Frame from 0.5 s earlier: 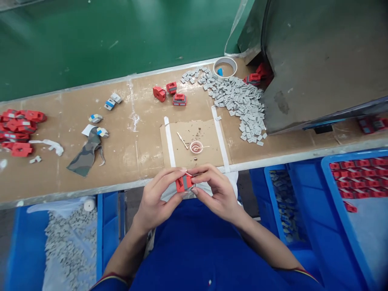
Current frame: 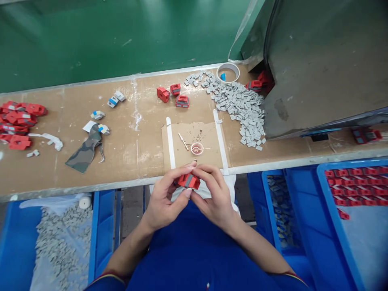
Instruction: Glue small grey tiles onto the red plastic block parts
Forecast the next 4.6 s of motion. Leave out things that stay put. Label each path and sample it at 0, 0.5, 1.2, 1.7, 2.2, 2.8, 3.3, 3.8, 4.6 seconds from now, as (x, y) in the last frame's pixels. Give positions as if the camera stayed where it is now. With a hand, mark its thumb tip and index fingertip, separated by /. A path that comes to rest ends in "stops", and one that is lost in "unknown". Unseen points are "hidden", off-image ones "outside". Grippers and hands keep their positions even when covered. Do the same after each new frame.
red plastic block part: (189, 181) (191, 179) (180, 183) (177, 187) (180, 186) (181, 187) (182, 187) (182, 193) (183, 188)
left hand: (189, 189)/(193, 170) (195, 188)/(192, 162) (181, 189)/(189, 181) (177, 191)/(180, 194) (178, 190)/(183, 195) (172, 184)/(189, 197) (177, 186)/(190, 198) (175, 197)/(184, 202) (176, 191)/(185, 198)
right hand: (189, 187)/(189, 170) (186, 184)/(189, 164) (183, 193)/(174, 168) (180, 195)/(169, 176) (183, 194)/(172, 174) (183, 188)/(170, 172) (186, 186)/(172, 174) (181, 199)/(166, 184) (184, 190)/(172, 174)

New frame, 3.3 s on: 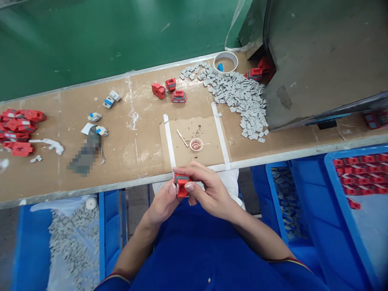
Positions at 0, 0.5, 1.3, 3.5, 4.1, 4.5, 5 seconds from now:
red plastic block part: (181, 185) (181, 192) (183, 186) (378, 112) hidden hidden hidden
red plastic block part: (178, 96) (178, 96) (178, 96) (178, 96) (171, 104) (164, 138) (174, 158)
left hand: (175, 184)/(191, 195) (174, 196)/(184, 200) (175, 190)/(186, 196) unknown
right hand: (185, 184)/(170, 173) (180, 197)/(164, 183) (184, 188)/(170, 173) (371, 124)/(367, 122) (272, 147)/(264, 147) (238, 151)/(233, 144) (204, 138)/(199, 140)

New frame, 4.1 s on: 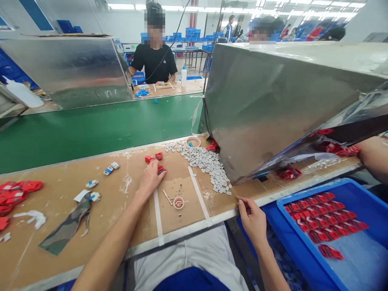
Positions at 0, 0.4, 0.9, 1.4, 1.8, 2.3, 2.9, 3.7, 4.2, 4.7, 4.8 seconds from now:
red plastic block part: (161, 170) (154, 200) (162, 218) (164, 218) (165, 219) (166, 219) (163, 218) (162, 219) (162, 218) (162, 220) (163, 222)
thin glue applicator stick: (182, 202) (182, 202) (182, 199) (185, 200) (174, 211) (173, 213) (183, 202) stops
small grey tile: hidden hidden hidden hidden hidden hidden hidden hidden (199, 172) (204, 195) (206, 198)
left hand: (163, 171)/(162, 166) (159, 198)/(157, 189) (166, 219)/(164, 211) (167, 221)/(166, 215) (167, 222)/(168, 216) (167, 222)/(168, 216) (166, 222)/(166, 214) (165, 222)/(165, 214) (165, 222)/(164, 215) stops
right hand: (239, 200)/(236, 200) (213, 206)/(210, 200) (185, 197)/(182, 198) (192, 196)/(193, 200) (177, 210)/(178, 212) (174, 212)/(174, 215) (185, 203)/(184, 205) (204, 171)/(202, 174) (201, 171)/(199, 175) (204, 197)/(203, 198) (206, 199)/(207, 201)

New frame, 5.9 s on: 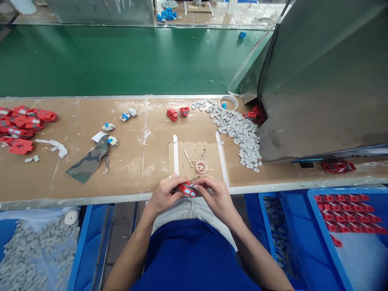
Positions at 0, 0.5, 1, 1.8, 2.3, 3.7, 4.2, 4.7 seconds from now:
red plastic block part: (187, 189) (187, 189) (188, 192) (188, 198) (201, 199) (203, 197) (199, 202) (207, 204)
small grey tile: (192, 185) (191, 186) (191, 189) (190, 197) (203, 199) (204, 198) (201, 203) (209, 203)
left hand: (188, 192)/(191, 183) (186, 189)/(190, 185) (186, 191)/(191, 186) (186, 198)/(194, 195) (192, 205)/(195, 203) (206, 208)/(211, 188) (202, 206)/(211, 199) (213, 217)/(215, 197)
right hand: (194, 185)/(192, 188) (193, 187)/(191, 194) (192, 189)/(190, 193) (192, 197)/(193, 195) (199, 209)/(200, 195) (207, 200)/(208, 203) (204, 203)/(207, 209) (215, 206)/(212, 205)

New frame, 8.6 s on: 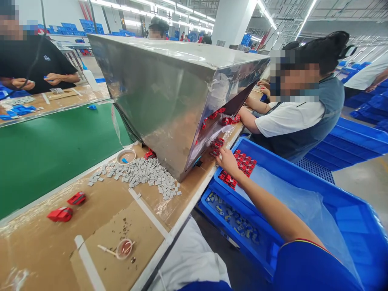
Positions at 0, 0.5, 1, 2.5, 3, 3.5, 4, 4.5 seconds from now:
red plastic block part: (60, 214) (60, 214) (63, 215) outside outside outside outside outside
thin glue applicator stick: (129, 247) (129, 247) (129, 247) (126, 249) (126, 261) (116, 284) (116, 288) (131, 253)
right hand: (215, 157)/(215, 154) (216, 150)/(217, 144) (175, 200)/(174, 201) (122, 250)/(132, 247) (125, 258)/(136, 255) (115, 284)/(120, 286) (113, 288)/(124, 286) (123, 259)/(122, 252)

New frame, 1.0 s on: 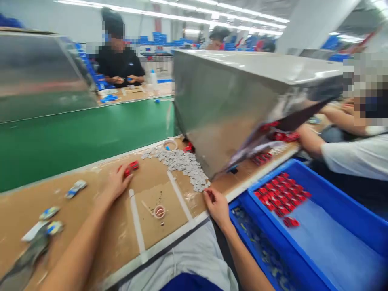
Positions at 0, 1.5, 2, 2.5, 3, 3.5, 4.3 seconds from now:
red plastic block part: (125, 171) (144, 240) (151, 238) stops
thin glue applicator stick: (162, 211) (163, 210) (163, 217) (154, 229) (153, 231) (164, 216) (164, 215)
left hand: (130, 174)/(131, 165) (148, 245)/(145, 231) (152, 241)/(150, 231) (152, 242)/(151, 233) stops
right hand: (204, 192)/(202, 193) (160, 209)/(166, 211) (164, 214)/(169, 217) (154, 227)/(157, 230) (153, 229)/(159, 232) (159, 216)/(159, 211) (187, 173)/(185, 176)

